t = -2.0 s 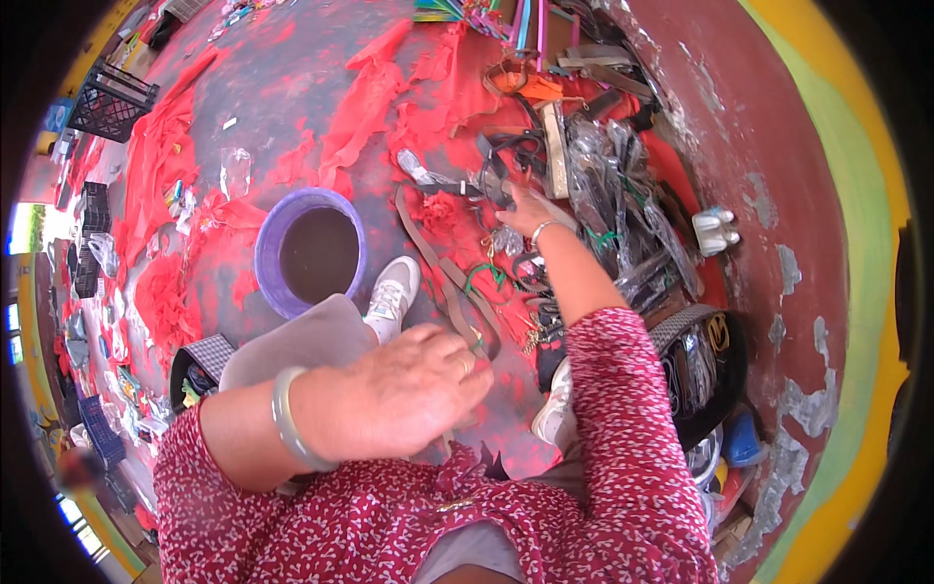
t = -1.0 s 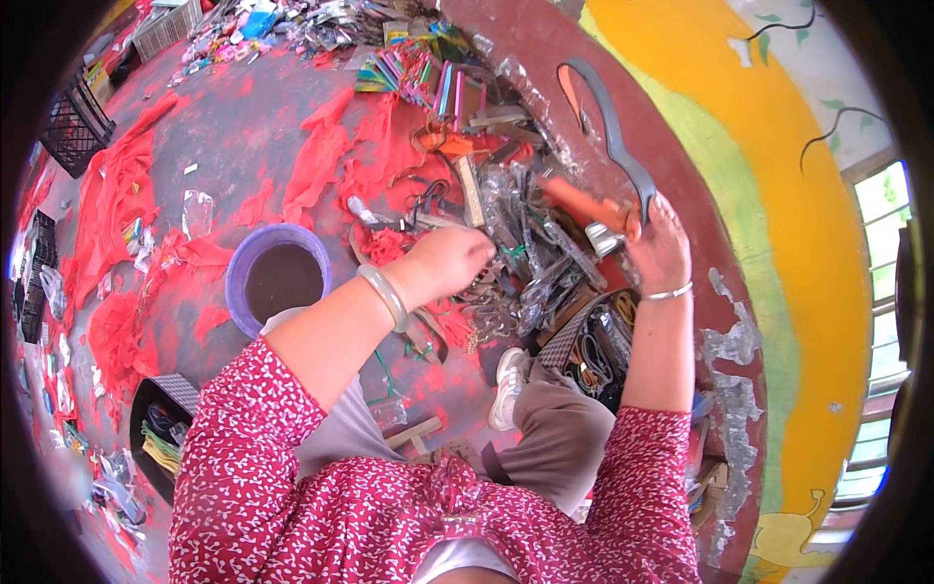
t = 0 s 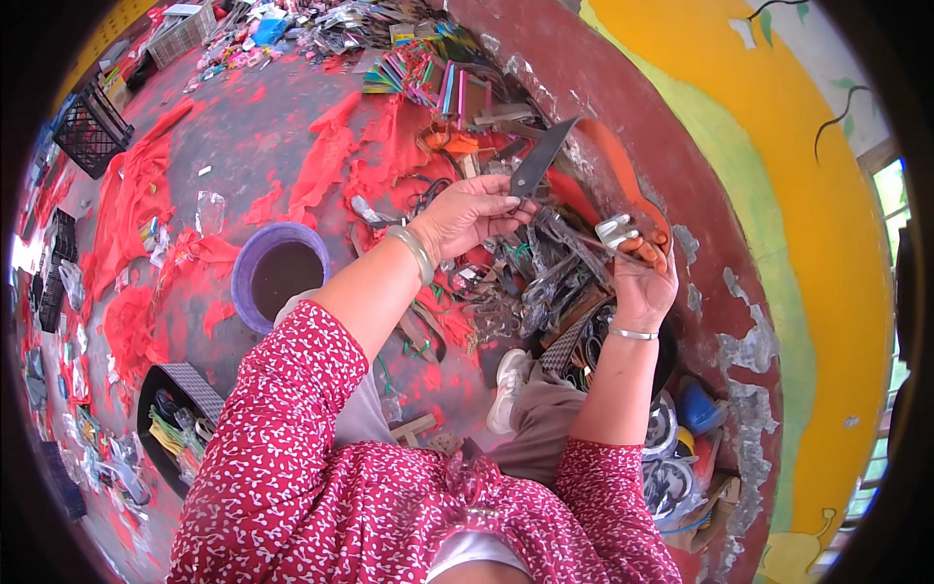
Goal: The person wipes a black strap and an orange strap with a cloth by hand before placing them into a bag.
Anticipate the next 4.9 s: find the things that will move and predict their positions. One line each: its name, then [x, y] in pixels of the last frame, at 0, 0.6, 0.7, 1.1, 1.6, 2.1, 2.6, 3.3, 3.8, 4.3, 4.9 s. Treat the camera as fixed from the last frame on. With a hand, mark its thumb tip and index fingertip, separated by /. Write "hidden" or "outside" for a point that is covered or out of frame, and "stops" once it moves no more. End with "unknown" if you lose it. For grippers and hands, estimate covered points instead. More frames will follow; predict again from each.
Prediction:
black and orange two-sided strap: [620, 172] [617, 186] [616, 187] [589, 193] [521, 216] [484, 237] [485, 247] [541, 176] [519, 192] [505, 173] [474, 195]
grey cloth: [550, 383] [550, 383] [550, 383] [550, 383] [550, 383] [550, 383] [545, 382] [520, 211] [488, 252] [494, 243] [474, 284]
left hand: [510, 202]/[527, 189] [516, 207]/[529, 182] [517, 208]/[531, 182] [513, 200]/[525, 171] [478, 172]/[479, 168] [466, 186]/[474, 181] [462, 187]/[468, 196] [543, 186]/[555, 183] [527, 205]/[531, 204] [514, 179]/[523, 182] [459, 122]/[470, 128]
right hand: [669, 241]/[665, 241] [655, 244]/[651, 232] [648, 243]/[648, 231] [628, 236]/[624, 230] [576, 244]/[552, 244] [636, 384]/[633, 379] [573, 381]/[571, 383] [548, 221]/[559, 212] [508, 221]/[504, 207] [501, 214]/[492, 207] [475, 254]/[468, 255]

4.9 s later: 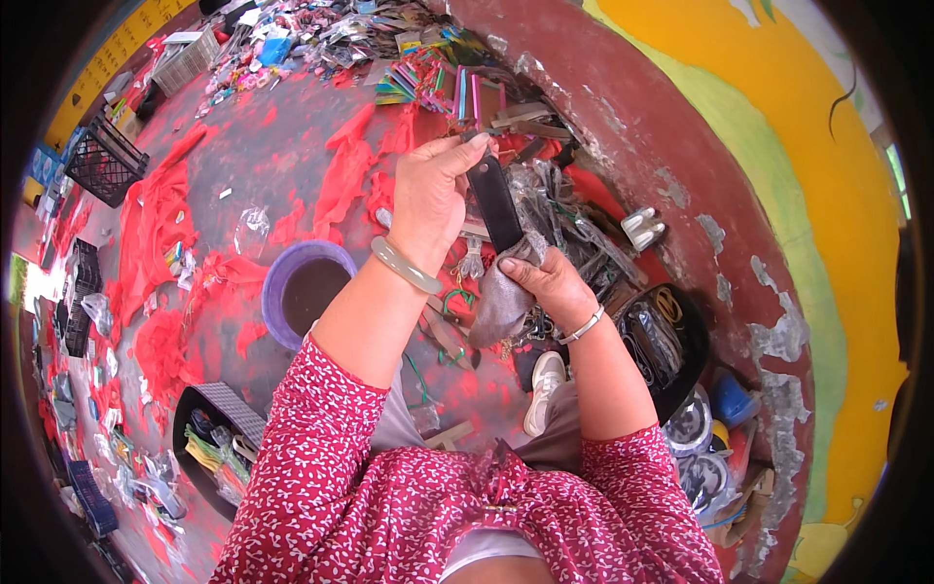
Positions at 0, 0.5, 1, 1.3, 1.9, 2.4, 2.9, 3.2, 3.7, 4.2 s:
black and orange two-sided strap: [498, 209] [513, 203] [499, 208] [460, 209] [417, 213] [382, 160] [541, 140] [581, 164] [591, 256] [567, 257]
grey cloth: [505, 292] [504, 268] [500, 288] [495, 304] [548, 339] [591, 295] [514, 216] [556, 230] [628, 223] [594, 217]
left hand: [476, 135]/[487, 140] [499, 158]/[525, 180] [495, 152]/[508, 165] [412, 112]/[433, 121] [315, 114]/[329, 114] [347, 100]/[352, 88] [538, 213]/[547, 178] [558, 254]/[547, 163] [560, 284]/[591, 218] [567, 274]/[581, 220]
right hand: [504, 266]/[497, 268] [510, 244]/[501, 242] [501, 249]/[492, 251] [490, 287]/[491, 293] [534, 330]/[536, 327] [615, 266]/[600, 264] [541, 206]/[564, 162] [574, 209]/[560, 194] [641, 210]/[623, 195] [634, 204]/[613, 188]

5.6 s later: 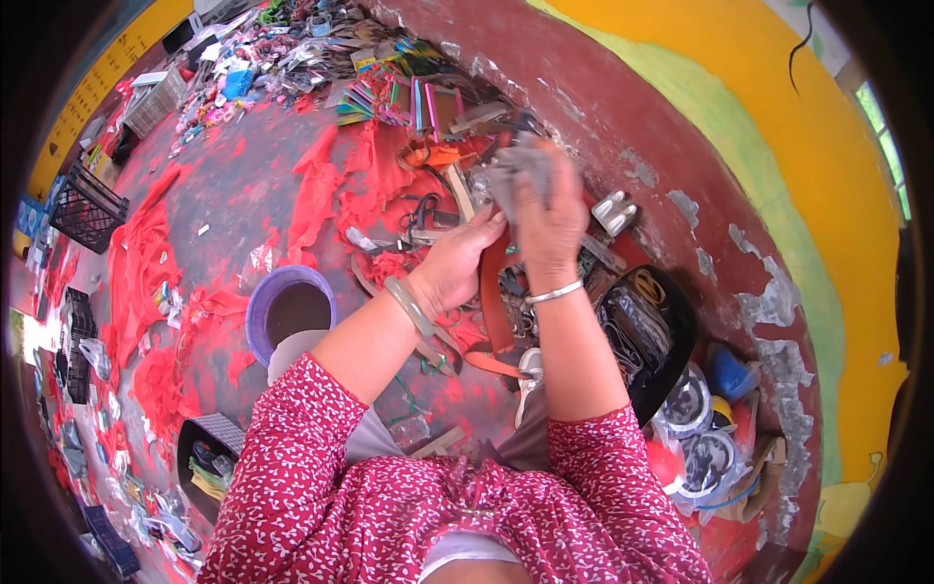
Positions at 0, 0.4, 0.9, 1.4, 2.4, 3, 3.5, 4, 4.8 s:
black and orange two-sided strap: [493, 299] [471, 305] [423, 239] [457, 173] [422, 337] [431, 207] [382, 212] [387, 217] [445, 204]
grey cloth: [518, 175] [466, 177] [488, 243] [476, 217] [473, 252] [453, 280] [451, 318] [488, 326] [455, 266]
left hand: [491, 209]/[512, 201] [430, 169]/[470, 165] [403, 141]/[433, 145] [457, 177]/[458, 147] [474, 179]/[499, 189] [399, 135]/[437, 152] [309, 121]/[342, 120] [269, 130]/[306, 124] [440, 161]/[460, 179]
right hand: [525, 179]/[537, 148] [467, 220]/[453, 181] [515, 207]/[509, 190] [525, 182]/[482, 169] [477, 213]/[462, 210] [447, 259]/[434, 259] [443, 307]/[435, 305] [481, 317]/[472, 314] [452, 244]/[439, 244]

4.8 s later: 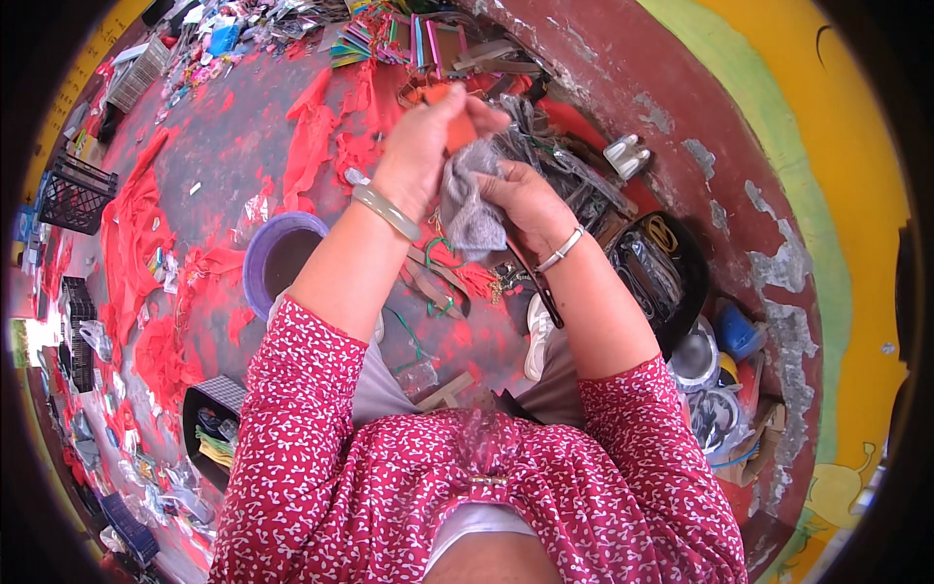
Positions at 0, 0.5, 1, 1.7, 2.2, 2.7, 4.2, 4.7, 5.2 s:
black and orange two-sided strap: [460, 131] [415, 148] [410, 148] [550, 228] [477, 183] [497, 183] [447, 166] [508, 180] [491, 145]
grey cloth: [471, 200] [473, 253] [496, 239] [573, 204] [634, 154] [531, 115] [487, 281] [531, 208] [522, 226]
left hand: [455, 86]/[477, 105] [361, 59]/[376, 68] [317, 71]/[339, 69] [494, 167]/[499, 119] [501, 145]/[518, 150] [495, 119]/[523, 128] [435, 80]/[468, 91] [514, 161]/[524, 157] [476, 103]/[504, 126]
right hand: [468, 176]/[453, 176] [465, 239]/[456, 239] [503, 229]/[488, 208] [579, 169]/[550, 166] [664, 148]/[646, 131] [538, 155]/[529, 116] [453, 251]/[461, 247] [534, 156]/[536, 158] [507, 184]/[514, 174]

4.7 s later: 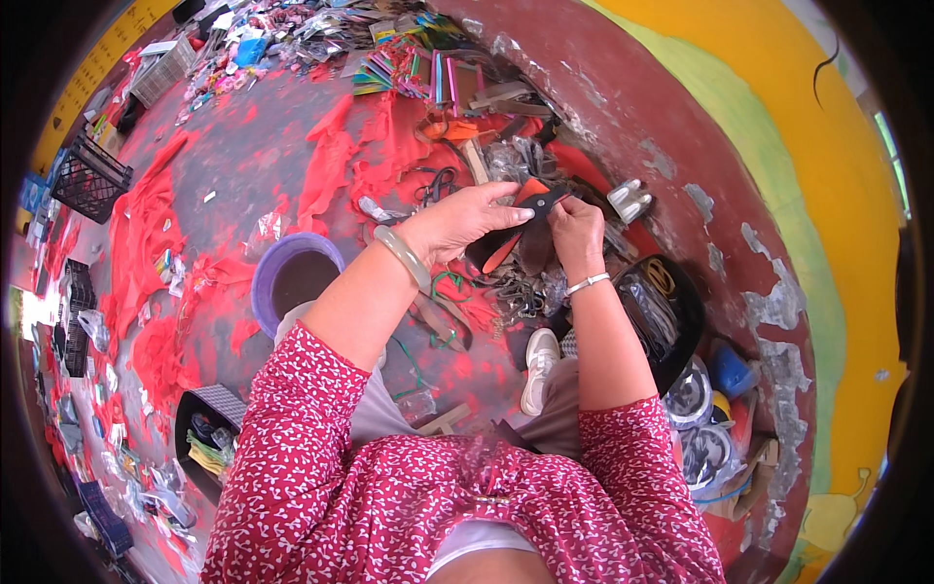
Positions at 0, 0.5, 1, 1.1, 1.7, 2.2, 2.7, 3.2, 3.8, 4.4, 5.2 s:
black and orange two-sided strap: [518, 222] [504, 188] [509, 171] [505, 178] [488, 174] [507, 191] [512, 193] [515, 184] [558, 168] [713, 233] [645, 385]
grey cloth: [537, 248] [527, 265] [534, 240] [524, 243] [526, 249] [527, 269] [527, 267] [511, 257] [526, 228] [512, 225] [513, 245]
left hand: [526, 205]/[535, 201] [496, 150]/[519, 172] [474, 137]/[492, 148] [469, 137]/[488, 146] [474, 136]/[492, 145] [492, 147]/[506, 152] [494, 155]/[511, 158] [503, 171]/[507, 152] [524, 178]/[504, 147] [519, 217]/[525, 201] [515, 243]/[520, 228]
right hand: [543, 200]/[544, 202] [516, 225]/[523, 216] [542, 208]/[546, 184] [527, 216]/[529, 192] [545, 200]/[539, 182] [535, 205]/[530, 184] [531, 198]/[523, 187] [516, 202]/[507, 184] [559, 175]/[551, 167] [736, 238]/[735, 227] [633, 392]/[639, 400]

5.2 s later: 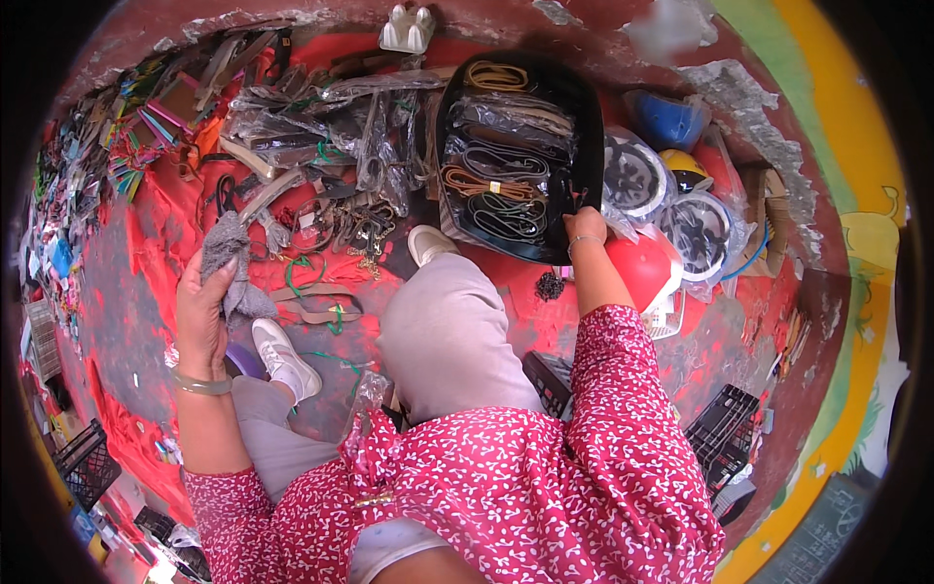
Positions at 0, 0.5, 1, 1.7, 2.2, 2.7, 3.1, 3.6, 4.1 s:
black and orange two-sided strap: [575, 200] [573, 195] [563, 207] hidden hidden hidden [535, 123] [508, 224] [497, 222]
grey cloth: [233, 263] [243, 264] [236, 268] [241, 274] [238, 270] [236, 274] [234, 278] [244, 274] [249, 278]
left hand: [229, 264]/[228, 237] [237, 265]/[238, 240] [234, 270]/[233, 244] [239, 270]/[238, 241] [236, 274]/[234, 245] [237, 279]/[233, 250] [235, 283]/[232, 254] [245, 282]/[242, 254] [251, 282]/[247, 252]
right hand: [566, 217]/[580, 219] [571, 213]/[580, 212] [561, 241]/[561, 242] [488, 186]/[503, 186] [457, 191]/[471, 185] [457, 193]/[470, 186] [528, 140]/[532, 133] [507, 198]/[505, 195] [503, 204]/[498, 197]

